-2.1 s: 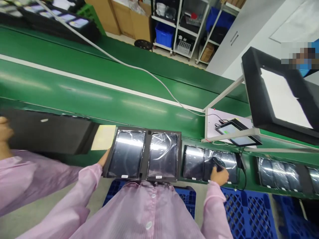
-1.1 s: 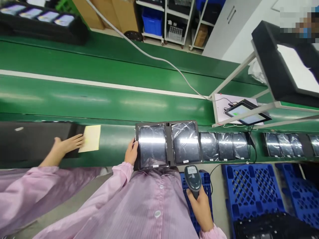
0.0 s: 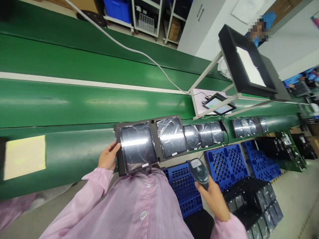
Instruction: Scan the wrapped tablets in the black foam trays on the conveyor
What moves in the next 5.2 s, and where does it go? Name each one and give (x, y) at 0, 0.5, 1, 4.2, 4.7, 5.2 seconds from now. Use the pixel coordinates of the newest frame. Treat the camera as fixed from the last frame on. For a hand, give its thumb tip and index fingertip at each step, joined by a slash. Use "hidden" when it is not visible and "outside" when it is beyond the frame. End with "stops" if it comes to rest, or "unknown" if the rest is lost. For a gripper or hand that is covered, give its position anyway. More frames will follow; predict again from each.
handheld barcode scanner: (199, 173) hidden hidden hidden (214, 135) (215, 136)
left hand: (123, 142)/(122, 140) (123, 143)/(121, 140) (123, 142)/(123, 138) (144, 144)/(140, 149) unknown

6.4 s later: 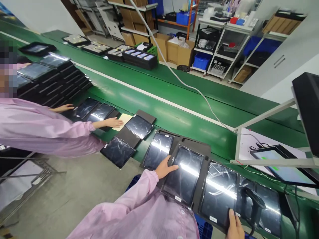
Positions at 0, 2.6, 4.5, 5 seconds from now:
black foam tray with two wrapped tablets: (202, 185) (229, 201) (233, 205) outside
left hand: (178, 167)/(175, 159) (199, 175)/(194, 166) unknown

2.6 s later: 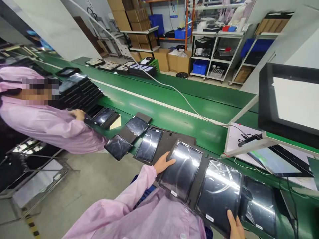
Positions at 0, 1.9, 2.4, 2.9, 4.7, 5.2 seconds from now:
black foam tray with two wrapped tablets: (200, 183) (199, 182) outside outside outside outside

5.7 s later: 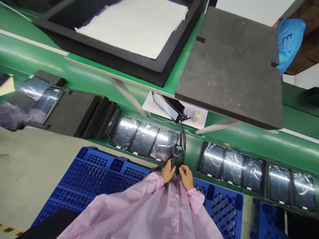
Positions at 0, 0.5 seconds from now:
handheld barcode scanner: (176, 154) (187, 158)
left hand: (175, 167)/(174, 159) (186, 171)/(184, 163)
right hand: (180, 167)/(180, 167) (188, 174)/(187, 174)

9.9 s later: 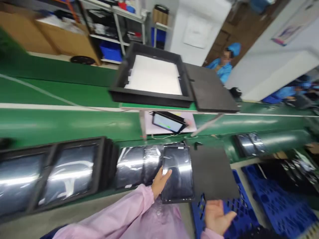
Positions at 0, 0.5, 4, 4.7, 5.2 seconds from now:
black foam tray with one wrapped tablet: (197, 173) (250, 175) hidden (229, 141) hidden
left hand: (171, 169)/(170, 166) (217, 172)/(212, 169) (108, 218)/(110, 220) outside outside

